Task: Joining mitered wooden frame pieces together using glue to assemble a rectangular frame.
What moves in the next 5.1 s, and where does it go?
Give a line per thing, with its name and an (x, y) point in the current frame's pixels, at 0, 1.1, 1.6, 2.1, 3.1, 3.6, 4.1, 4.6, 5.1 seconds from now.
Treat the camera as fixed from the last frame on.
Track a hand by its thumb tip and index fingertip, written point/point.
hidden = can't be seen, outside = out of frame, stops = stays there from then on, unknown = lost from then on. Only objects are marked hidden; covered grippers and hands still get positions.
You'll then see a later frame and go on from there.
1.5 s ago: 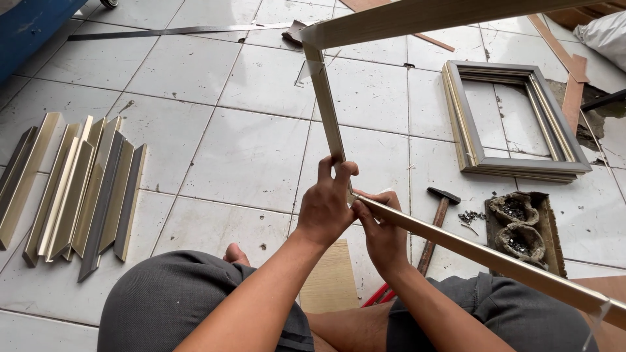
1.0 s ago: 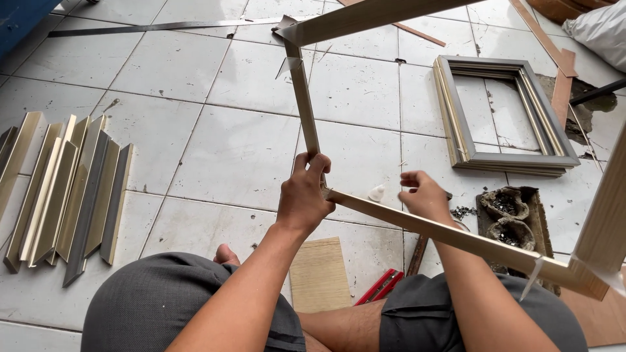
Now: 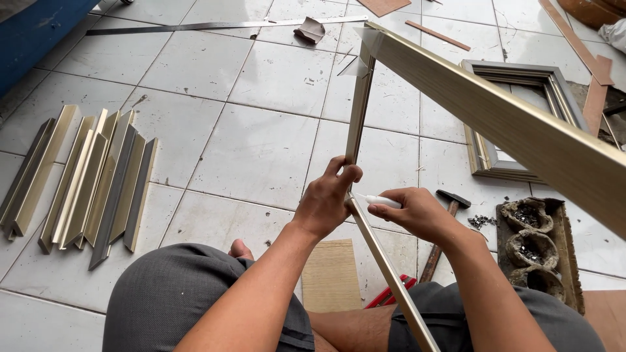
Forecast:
taped gray and gold wooden frame: (450, 186) (451, 188) (452, 189) (452, 189) (452, 190) (451, 186) (455, 157) (440, 101) (434, 103)
small white glue bottle: (383, 202) (382, 200) (382, 199) (382, 199) (381, 199) (395, 186) (392, 212) stops
left hand: (344, 200)/(355, 180) (346, 201)/(357, 181) (345, 201)/(356, 182) (346, 202)/(356, 182) (345, 202)/(355, 182) (344, 199)/(355, 179) (343, 196)/(347, 173) (341, 199)/(337, 166) (366, 209)/(354, 161)
right hand: (375, 212)/(374, 212) (369, 206)/(371, 207) (369, 202)/(377, 220) (369, 202)/(377, 221) (368, 202)/(378, 222) (383, 187)/(384, 195) (390, 220)/(384, 206) (366, 201)/(369, 173) (411, 172)/(398, 170)

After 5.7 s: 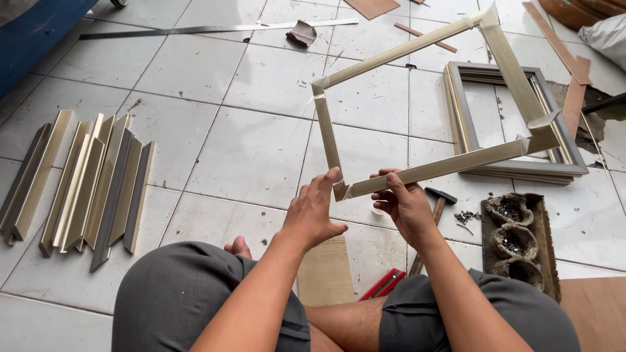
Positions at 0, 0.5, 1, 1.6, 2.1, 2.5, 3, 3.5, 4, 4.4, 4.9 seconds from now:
taped gray and gold wooden frame: (433, 106) (464, 110) (346, 89) (291, 121) (292, 125) (293, 126) (293, 125) (292, 126) (314, 90) (415, 169) (399, 147)
small white glue bottle: (379, 208) (379, 208) (379, 208) (359, 206) (358, 207) (359, 205) (359, 205) (385, 200) (385, 209) stops
left hand: (342, 228)/(336, 169) (372, 195)/(374, 168) (338, 165)/(337, 145) (307, 173)/(296, 164) (307, 173)/(296, 165) (307, 174)/(297, 165) (307, 173)/(297, 165) (308, 172)/(297, 163) (313, 170)/(311, 154) (303, 177)/(317, 163) (339, 211)/(327, 199)
right hand: (392, 175)/(382, 171) (367, 179)/(374, 175) (391, 227)/(399, 195) (354, 214)/(356, 216) (351, 213)/(356, 212) (350, 210)/(355, 210) (351, 210)/(356, 213) (380, 207)/(381, 197) (404, 187)/(400, 164) (550, 146)/(518, 127) (455, 157)/(437, 165)

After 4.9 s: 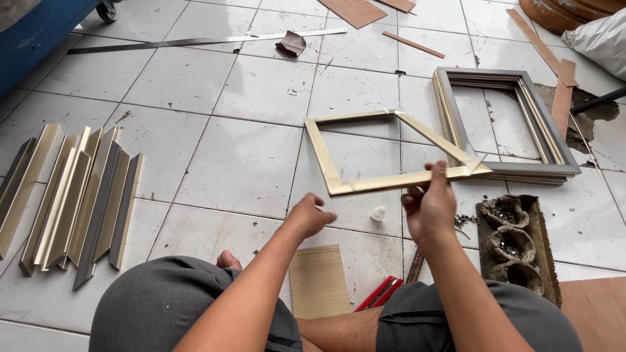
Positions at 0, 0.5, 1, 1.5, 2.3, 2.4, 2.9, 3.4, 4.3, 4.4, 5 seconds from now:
taped gray and gold wooden frame: (389, 152) (324, 141) (352, 140) (400, 87) (440, 117) (444, 123) (451, 164) (442, 197) stops
small white glue bottle: (379, 214) (379, 214) (379, 214) (379, 214) (379, 214) (379, 214) (379, 214) (366, 208) stops
left hand: (332, 217)/(320, 205) (311, 154)/(329, 158) (291, 150)/(311, 162) (330, 160)/(326, 161) (331, 195)/(327, 160) (326, 192)/(325, 168) (327, 207)/(330, 187) (338, 220)/(344, 198) stops
right hand: (444, 161)/(427, 169) (357, 212)/(343, 194) (376, 178)/(367, 178) (392, 169)/(381, 165) (341, 204)/(346, 186) (342, 204)/(346, 186) (390, 222)/(393, 197) (361, 219)/(361, 215) (355, 215)/(357, 214) (353, 214)/(356, 214) (353, 209)/(358, 221)

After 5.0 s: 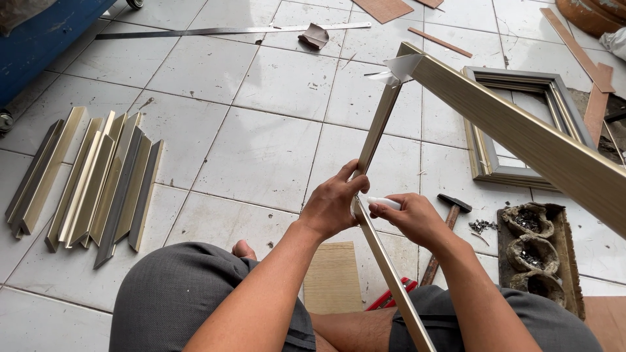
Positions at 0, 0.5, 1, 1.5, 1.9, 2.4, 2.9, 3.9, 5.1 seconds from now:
taped gray and gold wooden frame: (467, 200) (463, 185) (468, 164) (454, 91) (449, 117) (440, 101) (303, 107) (298, 110) (298, 116)
small white glue bottle: (383, 203) (392, 199) (399, 216) (395, 219) (395, 219) (395, 219) (395, 219) (379, 205) (380, 200)
left hand: (355, 212)/(363, 192) (352, 208)/(358, 186) (353, 206)/(351, 181) (357, 204)/(347, 182) (385, 225)/(370, 178) (380, 209)/(385, 189) (337, 171)/(328, 157) (330, 175)/(320, 161) (330, 175)/(320, 161)
right hand: (373, 207)/(376, 219) (388, 206)/(388, 206) (405, 226)/(395, 205) (386, 188)/(375, 177) (422, 175)/(406, 174) (381, 180)/(380, 176) (413, 225)/(412, 198) (371, 210)/(374, 210) (371, 203)/(376, 205)

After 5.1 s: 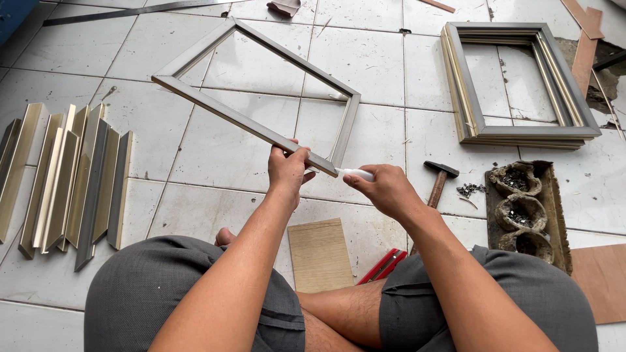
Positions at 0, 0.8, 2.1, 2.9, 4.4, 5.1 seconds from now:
taped gray and gold wooden frame: (267, 96) (268, 101) (308, 121) (306, 118) (313, 62) (349, 88)
small white glue bottle: (357, 175) (387, 175) (389, 183) stops
left hand: (307, 154)/(295, 141) (306, 157)/(295, 145) (311, 156)/(304, 158) (307, 150)/(304, 152) (319, 125)/(310, 126) (348, 149)/(335, 138)
right hand: (347, 179)/(354, 181) (381, 181)/(384, 173) (351, 179)/(350, 181) (356, 168)/(353, 172) (323, 197)/(332, 179) (327, 183)/(340, 159)

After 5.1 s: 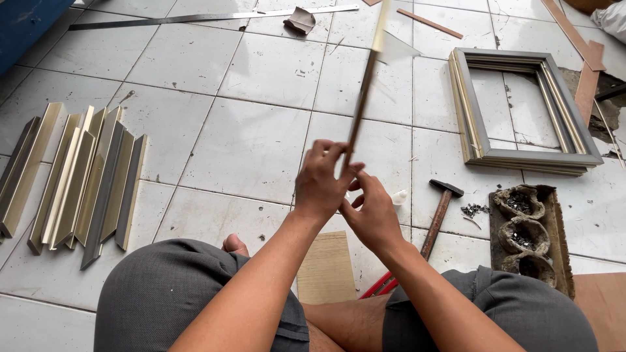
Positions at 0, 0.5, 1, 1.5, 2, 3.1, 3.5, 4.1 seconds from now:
taped gray and gold wooden frame: (364, 103) (372, 115) (332, 130) (321, 127) (319, 121) (313, 119) (313, 119) (322, 118)
small light plywood board: (326, 268) (326, 268) (326, 268) (326, 268) (330, 268) (360, 172) (334, 229) (336, 223)
left hand: (361, 163)/(348, 152) (337, 174)/(323, 172) (328, 175)/(316, 179) (314, 172)/(315, 174) (303, 164)/(299, 165) (352, 171)/(332, 146) (319, 161)/(311, 145) (327, 186)/(320, 170)
right hand: (338, 195)/(351, 172) (378, 172)/(364, 169) (360, 182)/(352, 186) (337, 294)/(315, 224) (327, 244)/(335, 243) (392, 175)/(388, 172) (361, 219)/(360, 217) (350, 248)/(349, 206)

